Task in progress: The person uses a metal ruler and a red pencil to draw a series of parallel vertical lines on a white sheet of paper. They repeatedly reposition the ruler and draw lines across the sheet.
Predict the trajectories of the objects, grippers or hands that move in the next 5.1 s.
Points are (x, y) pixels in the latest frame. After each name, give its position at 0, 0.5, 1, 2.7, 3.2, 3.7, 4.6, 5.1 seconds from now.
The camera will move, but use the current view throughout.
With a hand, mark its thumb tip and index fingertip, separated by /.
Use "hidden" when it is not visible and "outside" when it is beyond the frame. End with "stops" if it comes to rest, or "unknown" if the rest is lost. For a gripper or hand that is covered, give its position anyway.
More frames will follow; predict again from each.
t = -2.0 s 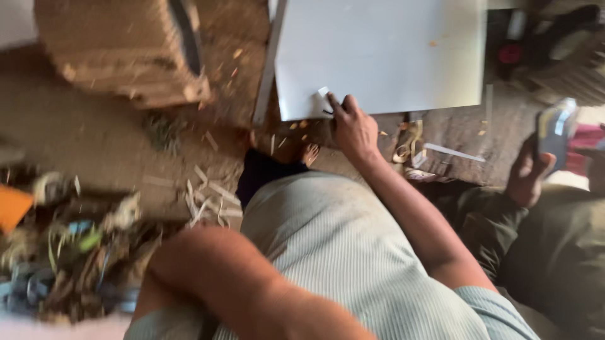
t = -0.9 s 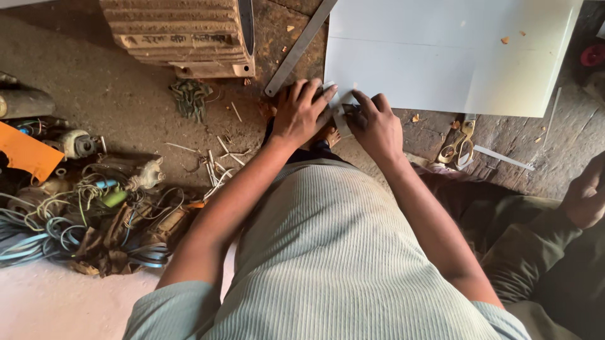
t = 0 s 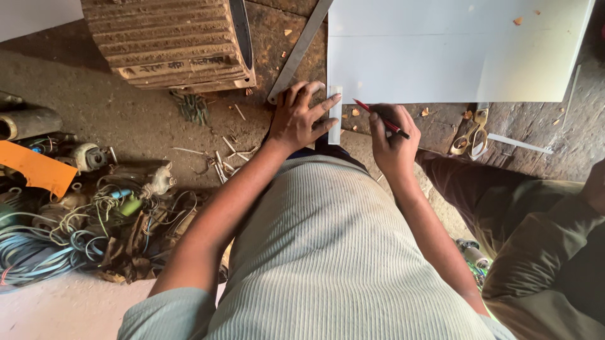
metal ruler: (303, 44) (303, 44) (303, 44) hidden hidden hidden outside outside
red pencil: (381, 118) (367, 117) (360, 119) (377, 70) (378, 5) (368, 36) (365, 77) (365, 77)
short white paper strip: (335, 115) (334, 116) (333, 116) hidden (338, 13) (358, 7) (393, 23) (393, 23)
right hand: (376, 112)/(376, 106) (362, 118)/(363, 107) (356, 115)/(355, 109) (372, 59)/(370, 53) outside (358, 51)/(356, 30) (344, 94)/(355, 72) (344, 93)/(354, 72)

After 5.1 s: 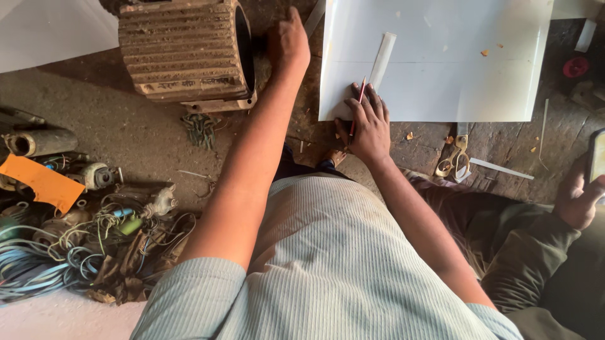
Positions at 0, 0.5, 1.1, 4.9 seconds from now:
metal ruler: (314, 19) (311, 44) (325, 60) (332, 79)
red pencil: (358, 106) (355, 107) (356, 107) (353, 130)
left hand: (294, 11)/(293, 24) (321, 12)/(309, 1) (331, 90)/(331, 37) (330, 109)/(333, 28)

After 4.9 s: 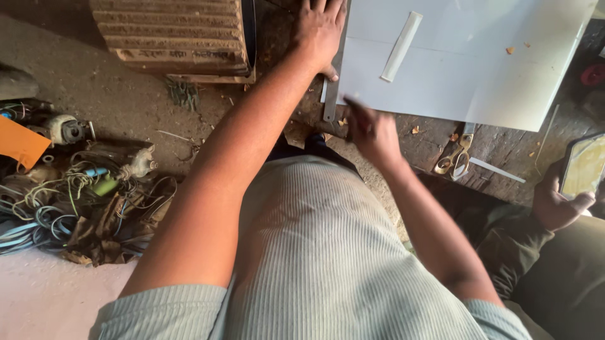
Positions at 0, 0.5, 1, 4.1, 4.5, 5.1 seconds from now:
metal ruler: (337, 52) (314, 95) (321, 62) (321, 62) (321, 62) (324, 7)
red pencil: (355, 115) (381, 87) (351, 119) (381, 15) (368, 53) (366, 100)
short white paper strip: (401, 46) (365, 95) (333, 116) hidden (365, 5) (405, 43)
left hand: (331, 86)/outside (312, 49)/outside (316, 99)/(340, 90) unknown
right hand: (350, 101)/(345, 86) (373, 96)/(369, 76) (341, 129)/(342, 113) outside (356, 41)/(361, 20) (348, 105)/(359, 85)

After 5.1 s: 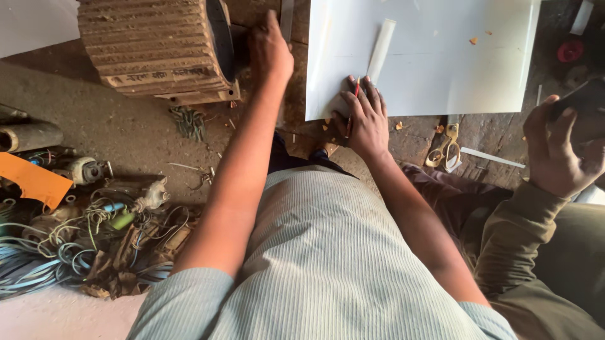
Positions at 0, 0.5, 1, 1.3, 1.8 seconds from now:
metal ruler: (286, 21) (312, 52) (317, 58) stops
left hand: (287, 38)/(267, 1) (324, 56)/(308, 15) (330, 86)/(320, 9) (322, 104)/(317, 15) (322, 104)/(319, 14)
right hand: (336, 113)/(344, 94) (334, 112)/(343, 92) (326, 123)/(345, 92) stops

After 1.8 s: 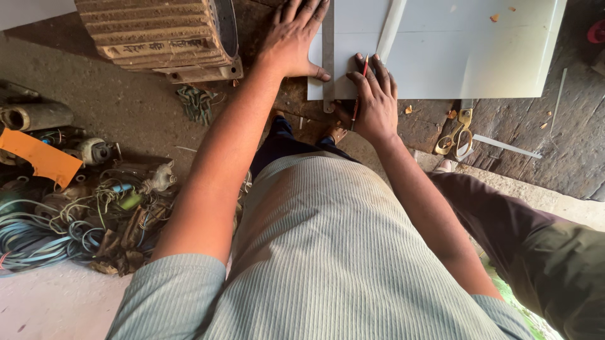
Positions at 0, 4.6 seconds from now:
metal ruler: (328, 40) (319, 56)
red pencil: (359, 91) (368, 112)
short white paper strip: (391, 28) (352, 103)
left hand: (329, 87)/outside (313, 69)/(321, 20)
right hand: (334, 104)/(352, 74) (358, 106)/(355, 91)

